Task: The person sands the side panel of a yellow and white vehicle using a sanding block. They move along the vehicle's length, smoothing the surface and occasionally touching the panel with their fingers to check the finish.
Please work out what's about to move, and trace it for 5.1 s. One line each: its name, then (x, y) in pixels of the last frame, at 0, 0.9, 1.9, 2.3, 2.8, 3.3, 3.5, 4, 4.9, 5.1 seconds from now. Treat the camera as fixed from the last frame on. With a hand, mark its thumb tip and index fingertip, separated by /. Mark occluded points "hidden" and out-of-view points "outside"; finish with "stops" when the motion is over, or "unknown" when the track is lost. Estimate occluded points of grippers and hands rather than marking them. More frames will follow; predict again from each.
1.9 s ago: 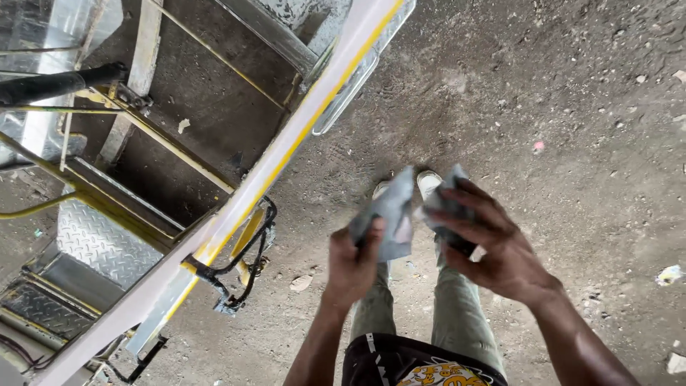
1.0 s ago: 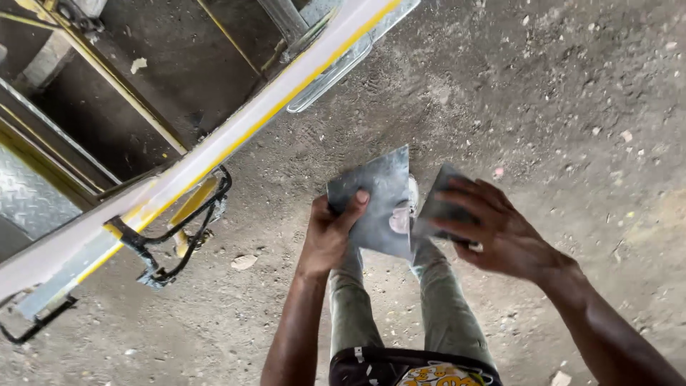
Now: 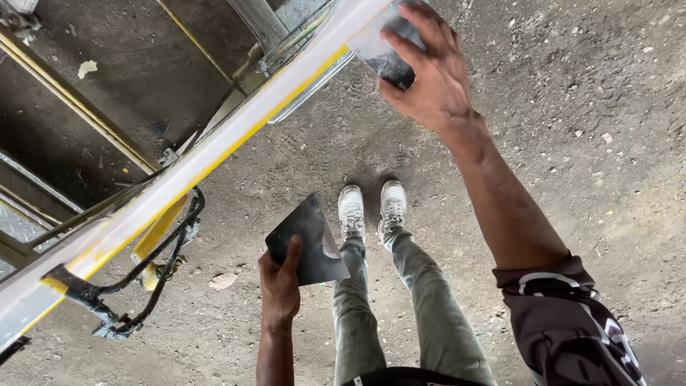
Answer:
metal putty spreader with a blob of pink filler: (309, 243) (306, 255) (278, 267) (277, 264) (288, 275) (221, 283) (223, 292) (222, 302) (217, 312) (207, 319)
metal putty spreader with a dark grip: (388, 45) (365, 58) (324, 93) (308, 110) (372, 235) (304, 189) (290, 133) (265, 139) (230, 178) (212, 196)
left hand: (296, 239)/(308, 249) (293, 251)/(305, 257) (265, 263)/(278, 269) (263, 261)/(278, 267) (268, 262)/(275, 260) (211, 283)/(227, 294) (211, 291)/(221, 313) (211, 299)/(224, 298) (204, 312)/(222, 312) (192, 318)/(212, 315)
right hand: (388, 81)/(390, 37) (352, 87)/(364, 50) (306, 124)/(313, 93) (295, 139)/(299, 107) (379, 286)/(358, 264) (307, 219)/(293, 197) (282, 154)/(277, 134) (257, 163)/(252, 145) (220, 199)/(217, 179) (207, 221)/(203, 200)

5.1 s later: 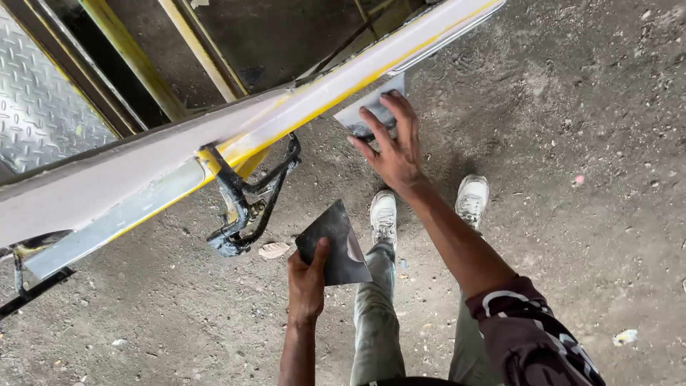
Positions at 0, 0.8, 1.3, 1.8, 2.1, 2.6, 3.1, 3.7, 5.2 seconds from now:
metal putty spreader with a blob of pink filler: (333, 248) (319, 253) (333, 277) (258, 272) (246, 281) (246, 274) (291, 258) (419, 272) (442, 261)
metal putty spreader with a dark grip: (372, 109) (368, 220) (396, 277) (336, 136) (326, 129) (306, 136) (359, 244) (451, 291) (453, 196)
left hand: (323, 241)/(334, 246) (305, 249)/(319, 247) (323, 276)/(335, 283) (248, 270)/(258, 284) (234, 277)/(246, 284) (233, 273)/(238, 293) (279, 255)/(287, 271) (418, 286)/(422, 267) (434, 246)/(430, 243)
right hand: (351, 140)/(366, 110) (364, 261)/(360, 225) (413, 323)/(385, 314) (320, 171)/(318, 149) (310, 158)/(307, 137) (291, 167)/(291, 148) (345, 298)/(346, 269) (431, 340)/(429, 305) (476, 329)/(482, 290)

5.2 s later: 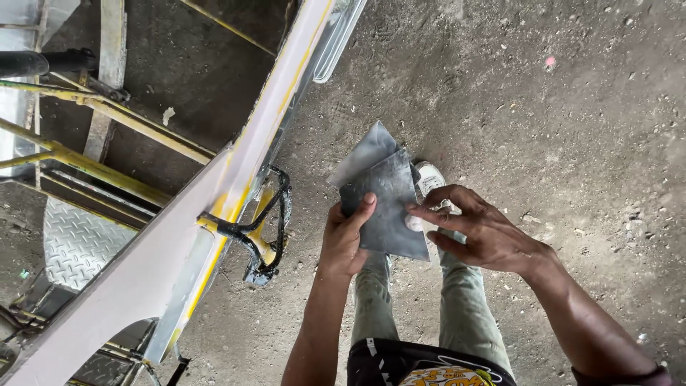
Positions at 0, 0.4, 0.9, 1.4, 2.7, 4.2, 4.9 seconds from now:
metal putty spreader with a blob of pink filler: (385, 206) (377, 181) (397, 127) (401, 132) (353, 175) (338, 244) (348, 224)
metal putty spreader with a dark grip: (364, 155) (358, 131) (366, 92) (369, 106) (325, 152) (305, 234) (317, 212)
left hand: (370, 198)/(371, 198) (360, 175)/(364, 166) (381, 121)/(385, 120) (384, 131)/(389, 129) (342, 175)/(342, 174) (326, 251)/(328, 241) (338, 229)/(338, 223)
right hand: (432, 242)/(408, 211) (434, 223)/(414, 193) outside outside (343, 4)/outside (280, 186)/(259, 196) (308, 126)/(291, 126)

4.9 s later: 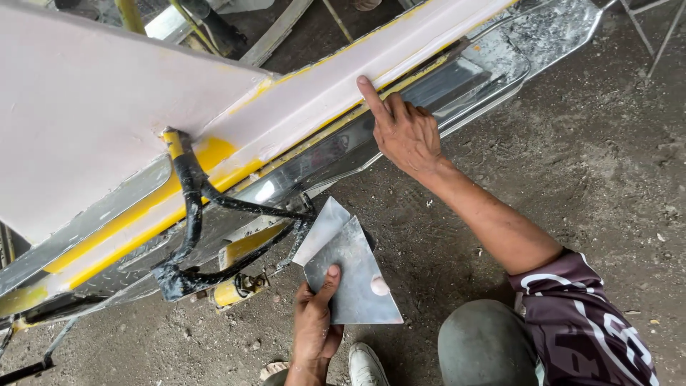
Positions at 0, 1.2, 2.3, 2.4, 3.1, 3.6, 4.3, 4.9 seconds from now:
metal putty spreader with a blob of pink filler: (353, 276) (468, 201) (393, 238) (384, 244) (321, 298) (313, 311) (320, 300) (317, 310)
metal putty spreader with a dark grip: (323, 229) (437, 156) (364, 195) (355, 201) (292, 256) (284, 271) (291, 261) (287, 269)
left hand: (334, 270)/(339, 267) (453, 193)/(451, 195) (376, 236)/(380, 234) (366, 240)/(372, 237) (304, 293)/(313, 287) (296, 307)/(306, 299) (297, 296)/(310, 285) (300, 305)/(310, 298)
right hand: (383, 120)/(367, 80) outside (461, 74)/(486, 0) (445, 84)/(466, 13) (315, 171)/(284, 133) (290, 184)/(246, 158) (373, 312)/(328, 264) (339, 171)/(314, 122)

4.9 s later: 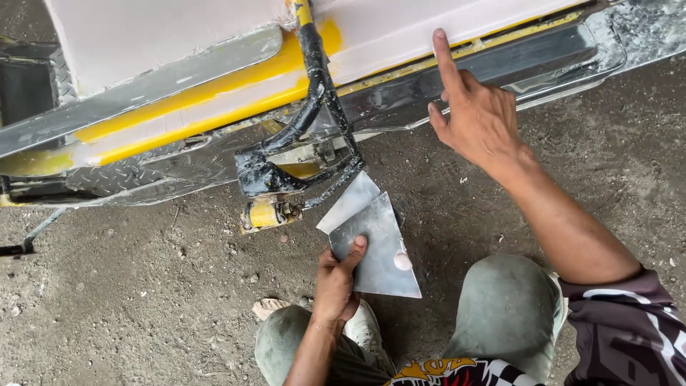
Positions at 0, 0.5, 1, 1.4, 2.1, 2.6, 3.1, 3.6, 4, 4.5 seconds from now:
metal putty spreader with a blob of pink filler: (375, 249) (367, 253) (383, 250) (410, 236) (495, 210) (593, 150) (521, 190) (489, 200) (462, 211) (397, 246)
metal putty spreader with a dark grip: (350, 200) (342, 207) (360, 203) (390, 190) (478, 162) (580, 99) (502, 148) (470, 159) (441, 171) (371, 200)
left hand: (361, 240)/(366, 237) (353, 246)/(360, 242) (368, 241)/(374, 239) (397, 229)/(399, 233) (486, 198)/(482, 202) (586, 141)/(568, 144) (514, 177)/(502, 181) (483, 191)/(472, 195) (453, 201)/(448, 201) (384, 237)/(383, 238)
right hand: (434, 108)/(446, 36) (367, 108)/(359, 92) (440, 90)/(445, 36) (556, 48)/outside outside (595, 200)/(594, 152) outside outside (591, 17)/outside (451, 60)/(445, 42)

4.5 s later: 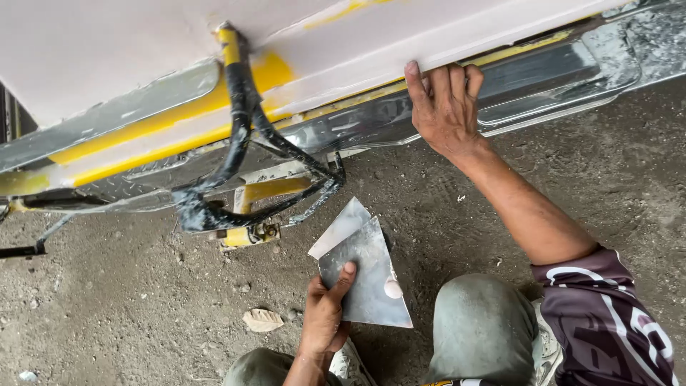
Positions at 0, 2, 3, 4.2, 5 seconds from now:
metal putty spreader with a blob of pink filler: (364, 277) (428, 274) (382, 297) (411, 279) (380, 296)
metal putty spreader with a dark grip: (341, 226) (410, 222) (361, 244) (393, 226) (356, 239)
left hand: (350, 267)/(352, 267) (416, 265)/(414, 263) (369, 286)/(375, 289) (400, 267)/(402, 268) (366, 285)/(376, 285)
right hand: (428, 81)/(411, 68) outside (354, 114)/(323, 103) outside (386, 119)/(358, 79)

